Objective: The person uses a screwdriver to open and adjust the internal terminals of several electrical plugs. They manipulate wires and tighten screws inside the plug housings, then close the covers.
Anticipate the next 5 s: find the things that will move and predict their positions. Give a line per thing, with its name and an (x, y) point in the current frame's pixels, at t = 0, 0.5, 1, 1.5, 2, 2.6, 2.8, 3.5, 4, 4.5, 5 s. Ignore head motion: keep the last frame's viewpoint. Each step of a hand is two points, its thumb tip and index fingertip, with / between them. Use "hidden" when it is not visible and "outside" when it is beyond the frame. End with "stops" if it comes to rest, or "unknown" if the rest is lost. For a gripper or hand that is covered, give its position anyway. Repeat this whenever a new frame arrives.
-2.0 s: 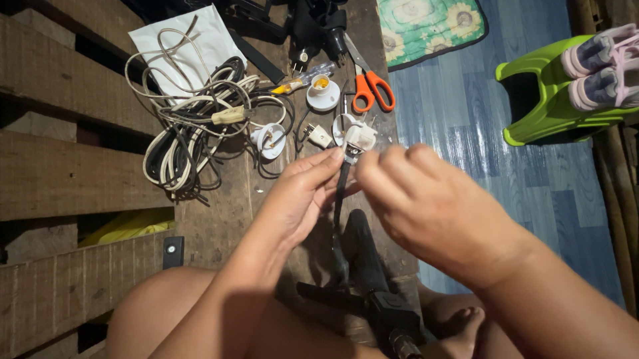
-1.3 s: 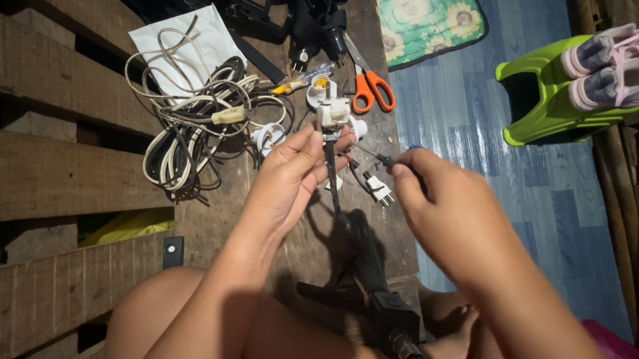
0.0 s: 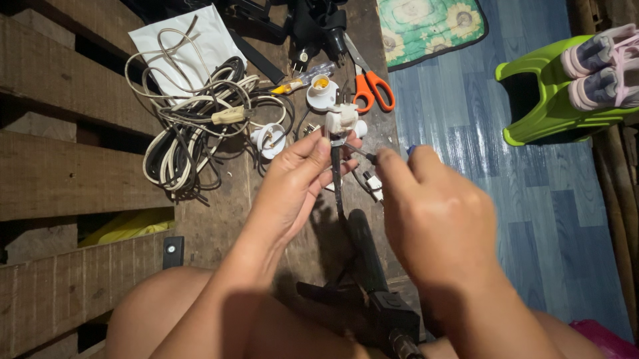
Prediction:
black-handled screwdriver: (371, 158) (365, 157) (364, 153) (365, 154) (368, 156) (358, 157) (363, 159) (355, 154) (362, 155) (360, 164) (368, 156)
left hand: (326, 140)/(349, 129) (313, 134)/(336, 123) (318, 138)/(338, 132) (317, 136)/(340, 128) (323, 138)/(343, 125) (319, 137)/(347, 137) (312, 133)/(341, 133) (315, 138)/(335, 133) (314, 138)/(335, 135) (314, 139)/(330, 133) (320, 142)/(339, 138)
right hand: (394, 183)/(382, 158) (378, 178)/(381, 169) (370, 170)/(385, 161) (384, 178)/(382, 170) (370, 163)/(382, 165) (377, 173)/(378, 168) (366, 174)/(382, 169) (374, 180)/(367, 162) (388, 177)/(388, 173) (365, 170)/(372, 184) (377, 157)/(391, 167)

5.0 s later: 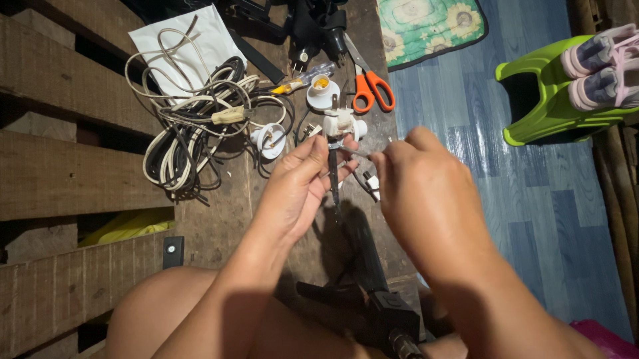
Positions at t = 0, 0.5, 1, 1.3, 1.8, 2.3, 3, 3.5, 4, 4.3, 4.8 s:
black-handled screwdriver: (367, 156) (374, 171) (355, 163) (342, 173) (345, 161) (339, 165) (343, 153) (346, 147) (349, 146) (358, 140) (345, 152)
left hand: (320, 141)/(339, 138) (324, 144)/(340, 140) (323, 143)/(338, 144) (321, 148)/(336, 145) (326, 146)/(335, 141) (324, 142)/(341, 137) (328, 155)/(329, 139) (331, 151)/(336, 143) (329, 144)/(334, 133) (330, 144)/(339, 130) (331, 158)/(336, 134)
right hand: (377, 157)/(391, 166) (377, 176)/(382, 156) (351, 158)/(362, 149) (356, 160)/(360, 157) (359, 159)/(362, 151) (357, 164)/(356, 152) (351, 157)/(359, 151) (353, 157)/(363, 149) (348, 154)/(360, 151) (350, 145)/(360, 147) (366, 158)/(364, 151)

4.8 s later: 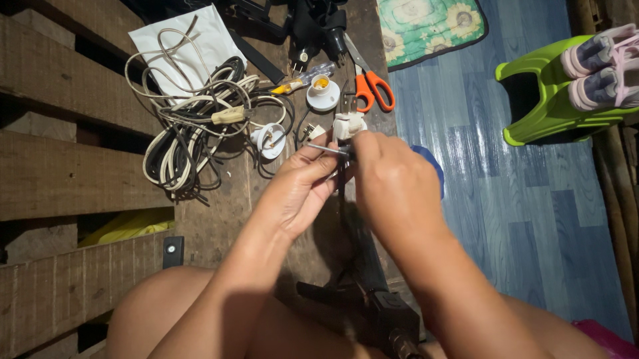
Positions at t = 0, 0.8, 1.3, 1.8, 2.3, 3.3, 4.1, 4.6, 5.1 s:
white plug with short black cord: (348, 128) (321, 140) (303, 133) (304, 132) (308, 135) (293, 137) (305, 148) (314, 152) (297, 142)
black-handled screwdriver: (345, 153) (368, 152) (372, 170) (371, 169) (371, 169) (391, 171) (381, 147) (371, 152) (362, 168)
left hand: (332, 158)/(336, 135) (338, 151)/(347, 131) (323, 141)/(331, 120) (325, 144)/(331, 120) (330, 145)/(336, 123) (318, 141)/(316, 128) (327, 150)/(325, 141) (338, 153)/(341, 153) (320, 143)/(321, 134)
right hand: (366, 158)/(364, 151) (351, 153)/(359, 158) (363, 175)/(375, 174) (360, 173)/(373, 168) (363, 172)/(370, 169) (380, 172)/(391, 165) (369, 149)/(374, 146) (353, 162)/(353, 162) (356, 176)/(362, 168)

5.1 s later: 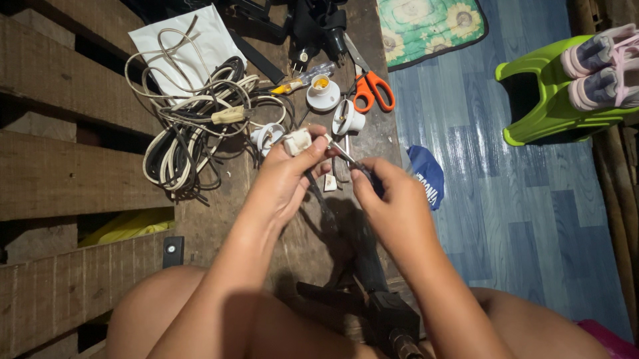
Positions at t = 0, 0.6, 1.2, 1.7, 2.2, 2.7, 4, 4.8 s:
white plug with short black cord: (297, 143) (299, 143) (308, 147) (308, 148) (313, 149) (314, 148) (308, 139) (298, 133)
black-handled screwdriver: (361, 169) (361, 169) (359, 170) (359, 171) (350, 176) (339, 175) (344, 163) (331, 160)
left hand: (319, 143)/(321, 134) (324, 143)/(327, 136) (332, 151)/(335, 141) (333, 151)/(337, 139) (297, 120)/(340, 133) (297, 121)/(337, 132) (300, 126)/(336, 123) (285, 120)/(324, 113)
right hand: (356, 176)/(362, 168) (357, 178)/(361, 158) (359, 180)/(348, 154) (360, 185)/(345, 154) (348, 186)/(336, 158) (343, 184)/(330, 163) (354, 172)/(361, 167) (343, 165)/(357, 166)

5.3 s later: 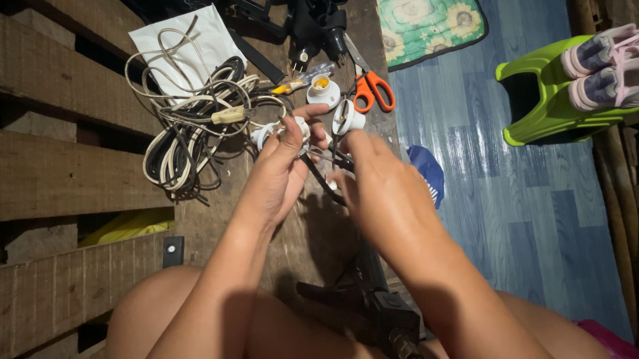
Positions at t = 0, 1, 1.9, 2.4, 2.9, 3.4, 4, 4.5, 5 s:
white plug with short black cord: (298, 132) (309, 132) (295, 139) (299, 142) (297, 126) (302, 125) (296, 110) (299, 111) (305, 115)
black-handled screwdriver: (341, 165) (347, 165) (318, 151) (324, 145) (325, 144) (325, 141) (344, 149) (345, 146) (345, 141)
left hand: (286, 118)/(324, 113) (295, 124)/(316, 107) (267, 108)/(311, 104) (279, 117)/(312, 91) (268, 111)/(296, 85) (276, 112)/(304, 88) (290, 122)/(307, 103) (295, 124)/(307, 100) (300, 127)/(312, 98)
right hand: (340, 176)/(354, 155) (339, 169)/(352, 172) (311, 162)/(318, 146) (311, 159)/(315, 151) (314, 152)/(323, 135) (317, 153)/(325, 144) (351, 160)/(355, 145) (354, 160)/(359, 148) (372, 163)/(363, 147)

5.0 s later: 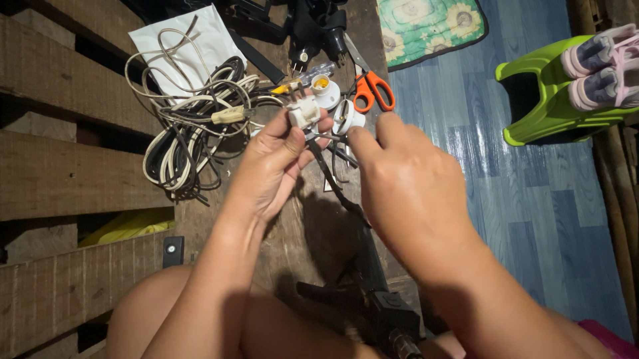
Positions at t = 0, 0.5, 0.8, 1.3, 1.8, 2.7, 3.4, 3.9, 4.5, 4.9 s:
white plug with short black cord: (305, 115) (313, 121) (310, 124) (315, 121) (312, 121) (320, 126) (321, 128) (348, 132) (369, 148) (373, 131)
black-handled screwdriver: (344, 141) (340, 153) (338, 153) (345, 150) (351, 155) (357, 144) (371, 165) (386, 166) (402, 176) (405, 166)
left hand: (300, 127)/(312, 97) (310, 135)/(319, 106) (306, 137)/(324, 117) (312, 134)/(328, 120) (308, 133)/(326, 120) (317, 138)/(332, 118) (317, 139)/(333, 115) (347, 151)/(355, 118) (364, 165)/(368, 136) (368, 147)/(372, 122)
right hand: (372, 162)/(362, 146) (354, 155)/(371, 155) (350, 155)/(367, 157) (366, 161)/(368, 156) (337, 157)/(362, 148) (382, 156)/(371, 137) (373, 175)/(379, 159) (395, 176)/(411, 174) (407, 186)/(415, 179) (406, 180)/(419, 171)

